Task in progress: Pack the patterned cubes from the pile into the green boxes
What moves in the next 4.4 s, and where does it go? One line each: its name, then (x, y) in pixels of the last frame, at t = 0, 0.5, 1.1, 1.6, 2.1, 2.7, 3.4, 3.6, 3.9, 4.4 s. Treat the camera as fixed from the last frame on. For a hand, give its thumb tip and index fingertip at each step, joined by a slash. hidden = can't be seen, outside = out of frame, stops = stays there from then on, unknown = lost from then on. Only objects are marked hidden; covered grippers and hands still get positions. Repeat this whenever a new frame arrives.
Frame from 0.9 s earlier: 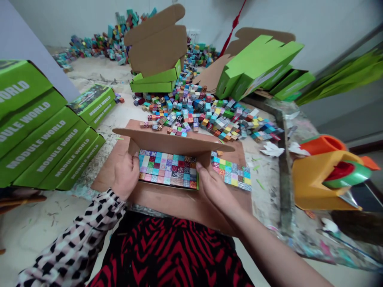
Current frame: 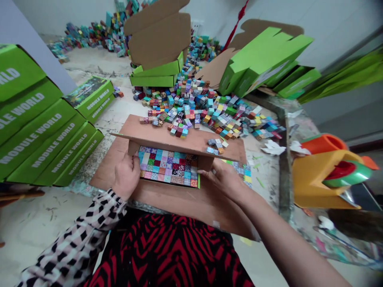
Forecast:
green box filled with cubes: (168, 164) (168, 165) (169, 165) (168, 168) (168, 170) (168, 174) (168, 175) (169, 171) (171, 165) (173, 150)
right hand: (200, 169)/(201, 169) (201, 171)/(204, 173) (201, 175)/(203, 174) (202, 175)/(196, 158) unknown

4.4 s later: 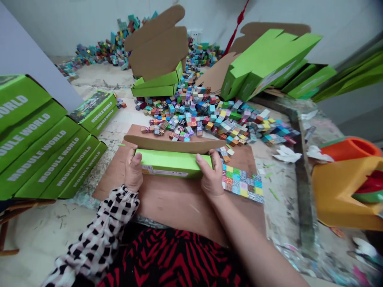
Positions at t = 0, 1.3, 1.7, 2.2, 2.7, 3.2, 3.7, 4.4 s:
right hand: (197, 154)/(199, 152) (207, 156)/(209, 145) (226, 149)/(218, 144) (213, 160)/(209, 149) (215, 163)/(210, 151) (214, 165)/(210, 153) (213, 163)/(202, 149) (215, 165)/(201, 153)

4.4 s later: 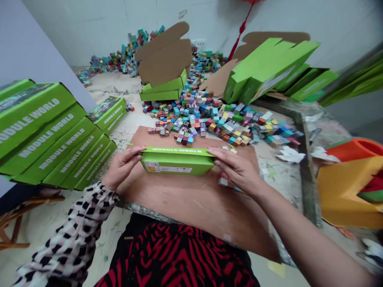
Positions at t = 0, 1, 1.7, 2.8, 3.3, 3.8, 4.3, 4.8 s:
piece of clear tape: hidden hidden hidden hidden outside (350, 228) (252, 197) (173, 167)
left hand: (142, 157)/(146, 149) (146, 164)/(150, 155) (171, 165)/(172, 148) (169, 164)/(174, 150) (169, 163)/(174, 150) (168, 164)/(175, 149) (167, 165)/(177, 156) (166, 167)/(172, 162)
right hand: (217, 161)/(204, 151) (205, 169)/(205, 153) (185, 167)/(185, 148) outside outside (371, 235)/(361, 237) (262, 198)/(247, 197) (176, 167)/(170, 171)

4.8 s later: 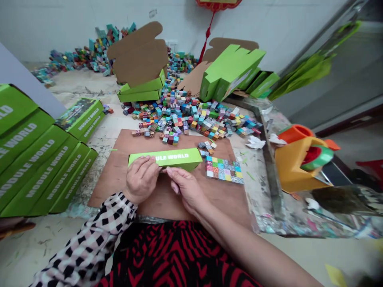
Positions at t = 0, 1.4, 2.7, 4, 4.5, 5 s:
green box filled with cubes: (166, 160) (167, 160) (167, 187) (151, 176) (155, 166) (140, 130)
left hand: (157, 169)/(162, 164) (166, 166)/(167, 157) (143, 195)/(140, 177) (122, 179)/(123, 171) (132, 172)/(129, 162) (147, 145)/(155, 143)
right hand: (167, 169)/(162, 173) (176, 182)/(168, 173) (184, 194)/(180, 176) (191, 174)/(198, 150) (166, 178)/(171, 165) (153, 141)/(158, 132)

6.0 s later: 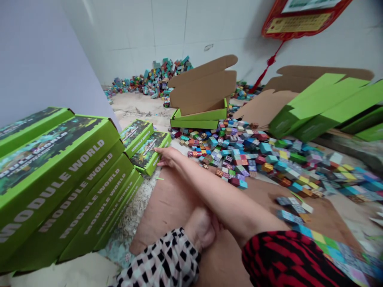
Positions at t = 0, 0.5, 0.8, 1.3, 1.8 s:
nested empty green boxes: (200, 109) (200, 109) (200, 109) (221, 118) (238, 130)
left hand: (224, 201)/(229, 201) (227, 201)/(231, 200) (229, 206)/(230, 204) (220, 193)/(216, 182) (200, 152)/(196, 151)
right hand: (154, 150)/(155, 150) (152, 148)/(155, 146) (194, 117)/(189, 112) (236, 131)/(234, 133) (271, 156)/(264, 157)

